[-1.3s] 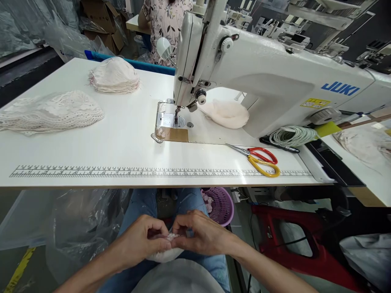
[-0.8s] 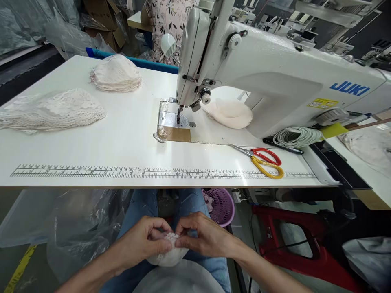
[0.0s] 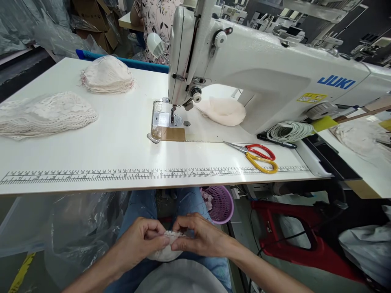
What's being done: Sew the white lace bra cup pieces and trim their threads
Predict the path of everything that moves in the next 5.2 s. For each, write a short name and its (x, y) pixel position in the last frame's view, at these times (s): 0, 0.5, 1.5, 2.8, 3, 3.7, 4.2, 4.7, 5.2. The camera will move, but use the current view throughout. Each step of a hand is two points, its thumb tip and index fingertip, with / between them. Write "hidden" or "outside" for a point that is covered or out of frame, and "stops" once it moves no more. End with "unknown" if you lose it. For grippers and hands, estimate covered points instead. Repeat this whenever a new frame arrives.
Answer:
sewn white lace bra cup: (166, 248) (168, 250) (186, 255) (184, 252) (181, 255) (182, 254) (184, 252) stops
red and yellow scissors: (254, 155) (254, 155) (254, 155) (249, 212) (231, 251) (223, 254) (221, 251) stops
left hand: (174, 237)/(162, 246) (176, 240)/(164, 248) (194, 247)/(186, 255) (195, 247)/(190, 249) (193, 249)/(189, 252) (190, 247)/(187, 254) (197, 243)/(186, 256) (195, 242)/(181, 255) (198, 243)/(184, 255)
right hand: (170, 251)/(174, 239) (170, 243)/(177, 241) (190, 246)/(193, 249) (248, 218)/(243, 198) (237, 264)/(223, 236) (224, 272)/(216, 246) (220, 261)/(217, 248) (220, 263)/(214, 244) (222, 258)/(216, 245)

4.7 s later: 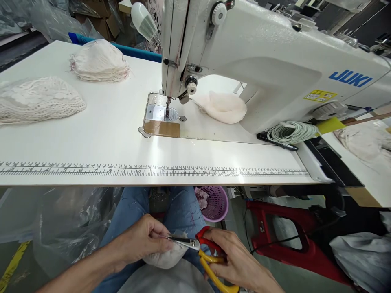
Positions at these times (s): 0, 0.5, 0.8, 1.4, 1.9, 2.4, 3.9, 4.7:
sewn white lace bra cup: (167, 254) (169, 255) (170, 252) (170, 251) (167, 262) (167, 257) (155, 245) (152, 247)
red and yellow scissors: (208, 253) (208, 254) (210, 247) (223, 247) (217, 265) (212, 256) (248, 154) (248, 153)
left hand: (180, 245)/(165, 256) (183, 245)/(169, 256) (180, 242)/(173, 249) (173, 244)/(174, 240) (173, 255)/(174, 253) (173, 250)/(175, 250) (164, 234)/(164, 237) (153, 245)/(147, 246)
right hand: (206, 265)/(202, 245) (209, 260)/(204, 246) (206, 253)/(206, 239) (220, 257)/(217, 236) (214, 278)/(209, 251) (209, 267)/(210, 253) (251, 160)/(251, 155) (155, 241)/(165, 240)

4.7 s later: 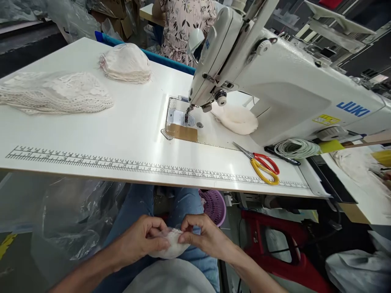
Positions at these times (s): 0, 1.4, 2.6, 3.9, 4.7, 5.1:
sewn white lace bra cup: (171, 245) (173, 250) (171, 249) (106, 185) (130, 63) (126, 62)
left hand: (173, 243)/(164, 244) (169, 250)/(168, 256) (171, 251)/(165, 257) (64, 206)/(97, 195) (109, 53)/(107, 47) (76, 101)/(85, 91)
right hand: (176, 239)/(181, 240) (178, 240)/(181, 240) (181, 238)/(182, 241) (75, 111)/(99, 129) (141, 49)/(145, 49) (106, 97)/(109, 97)

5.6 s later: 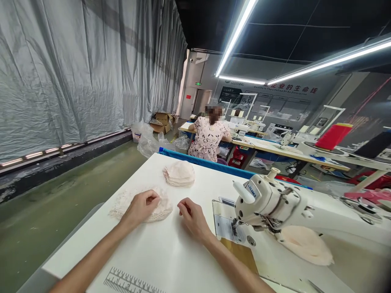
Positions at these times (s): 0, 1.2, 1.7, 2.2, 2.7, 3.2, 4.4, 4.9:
white lace cup piece: (142, 203) (124, 206) (172, 231) (217, 268) (210, 264) (206, 266) (209, 266) hidden
white lace cup piece: hidden hidden outside outside outside outside (280, 282) (280, 282)
left hand: (161, 199)/(159, 204) (111, 194)/(113, 191) (199, 254)/(194, 242) (234, 287)/(246, 286) outside outside outside/(255, 281) unknown
right hand: (180, 205)/(178, 209) (183, 200)/(175, 201) outside outside outside outside outside (295, 240)/(293, 232)

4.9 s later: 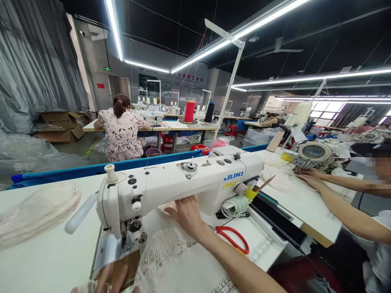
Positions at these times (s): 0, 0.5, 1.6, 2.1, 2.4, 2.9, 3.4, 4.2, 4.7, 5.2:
sheer mesh cup lining: (174, 208) (203, 242) hidden hidden hidden hidden outside outside stops
right hand: (168, 210)/(167, 203) (213, 214)/(212, 223) unknown

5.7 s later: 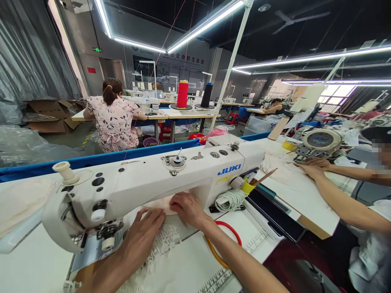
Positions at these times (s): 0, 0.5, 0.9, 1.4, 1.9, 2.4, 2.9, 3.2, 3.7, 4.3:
white lace cup piece: (160, 252) (160, 252) (160, 252) (160, 252) (160, 252) (160, 252) (160, 252) (160, 252) (134, 264) (147, 245)
sheer mesh cup lining: (162, 205) (162, 205) (178, 222) outside hidden hidden outside (144, 267) (138, 259) (144, 244)
right hand: (172, 207)/(170, 208) (174, 200)/(173, 205) (200, 214)/(194, 219) outside unknown

